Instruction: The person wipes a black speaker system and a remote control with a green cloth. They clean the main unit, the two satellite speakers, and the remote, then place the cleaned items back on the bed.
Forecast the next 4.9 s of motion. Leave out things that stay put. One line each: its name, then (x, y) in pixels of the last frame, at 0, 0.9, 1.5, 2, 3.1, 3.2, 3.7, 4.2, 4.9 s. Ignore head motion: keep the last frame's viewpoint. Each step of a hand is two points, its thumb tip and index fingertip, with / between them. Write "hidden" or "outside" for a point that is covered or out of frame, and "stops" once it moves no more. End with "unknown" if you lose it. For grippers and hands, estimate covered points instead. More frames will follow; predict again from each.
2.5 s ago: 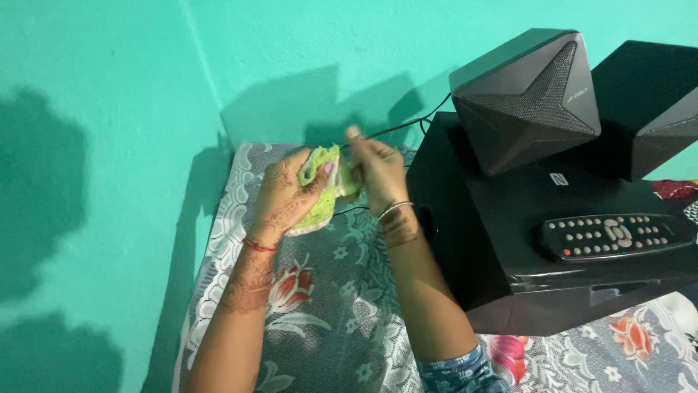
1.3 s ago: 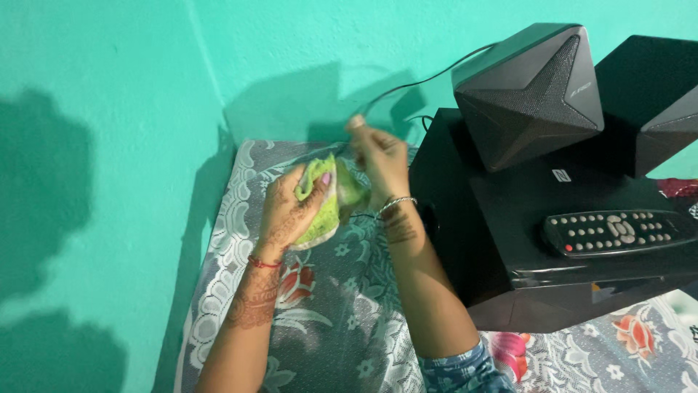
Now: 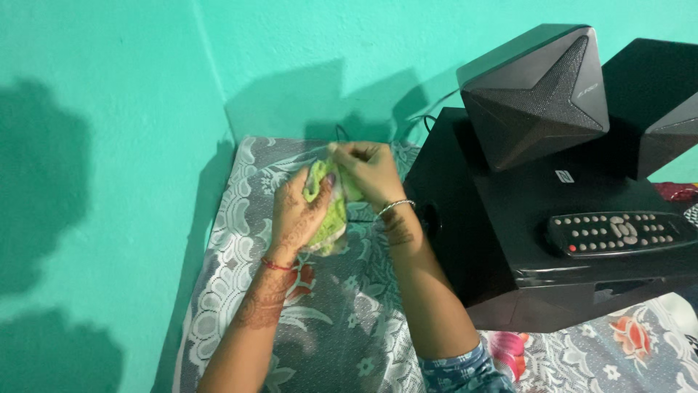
green and white cloth: (330, 207) (340, 209) (345, 208) (350, 200) (346, 167) (403, 140) (417, 134) (417, 140) (419, 145)
thin black speaker cable: (341, 133) (317, 171) (342, 175) (332, 131) (297, 53) (298, 66) (297, 89) (367, 81) (368, 127)
left hand: (332, 177)/(328, 170) (333, 192)/(332, 188) (342, 189)/(335, 186) (343, 178)/(342, 163) (363, 164)/(362, 161) (373, 168)/(368, 164) (380, 153)/(386, 154) (387, 157)/(385, 155) (400, 163)/(397, 160)
right hand: (332, 148)/(332, 158) (329, 150)/(336, 153) (348, 135)/(352, 153) (349, 127)/(342, 120) (351, 137)/(353, 138) (350, 132)/(353, 132) (369, 139)/(379, 113) (374, 129)/(375, 127) (385, 136)/(388, 131)

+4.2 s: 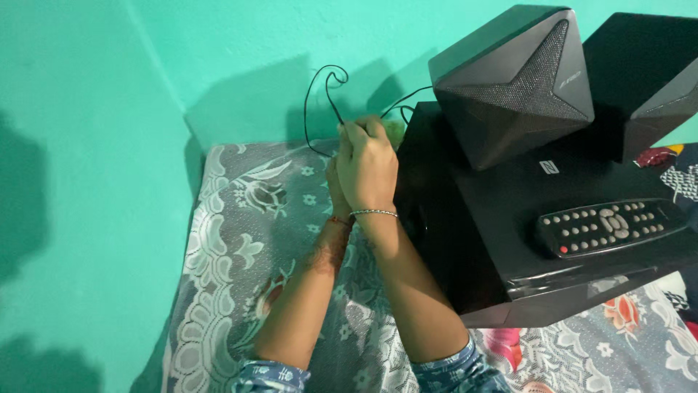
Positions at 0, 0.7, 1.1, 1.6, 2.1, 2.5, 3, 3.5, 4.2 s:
green and white cloth: (394, 132) (397, 135) (398, 139) (339, 155) (319, 167) (312, 139) (302, 192) (329, 192) (290, 163)
thin black speaker cable: (330, 74) (340, 123) (342, 125) (348, 120) (384, 116) (339, 137) (342, 172) (352, 157) (375, 147)
left hand: (363, 153)/(362, 151) (379, 155)/(376, 152) (378, 153)/(373, 145) (326, 154)/(323, 158) (330, 151)/(332, 134) (309, 146)/(309, 110) (309, 166)/(304, 145) (335, 171)/(332, 156) (345, 162)/(355, 134)
right hand: (343, 130)/(344, 127) (357, 134)/(360, 128) (358, 134)/(360, 126) (366, 129)/(369, 120) (335, 140)/(341, 137) (350, 147)/(357, 148) (348, 190)/(349, 164) (349, 175)/(365, 154) (350, 156)/(387, 153)

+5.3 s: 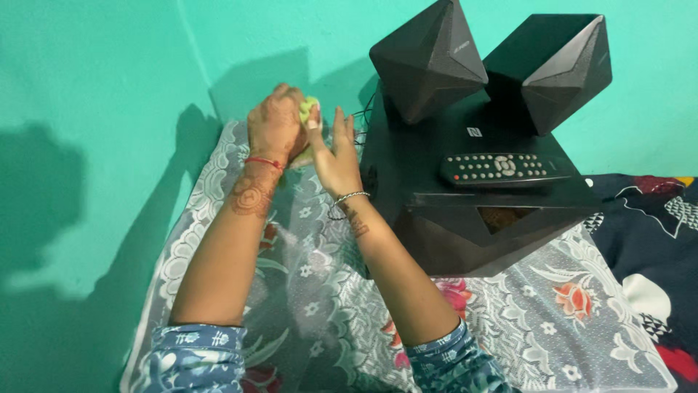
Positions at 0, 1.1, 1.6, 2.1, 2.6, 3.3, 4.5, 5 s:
green and white cloth: (306, 122) (404, 205) (317, 239) (247, 274) (256, 276) (247, 267) (301, 352) (301, 352)
left hand: (317, 106)/(301, 99) (329, 146)/(327, 126) (266, 230)/(262, 198) (252, 253)/(221, 227) (250, 287)/(201, 244) (252, 257)/(219, 253) (558, 142)/(505, 79) (537, 158)/(485, 92)
right hand: (311, 124)/(340, 108) (355, 196)/(370, 141) (303, 214)/(312, 163) (263, 263)/(260, 228) (272, 270)/(266, 227) (273, 279)/(265, 242) (583, 140)/(608, 81) (552, 152)/(560, 97)

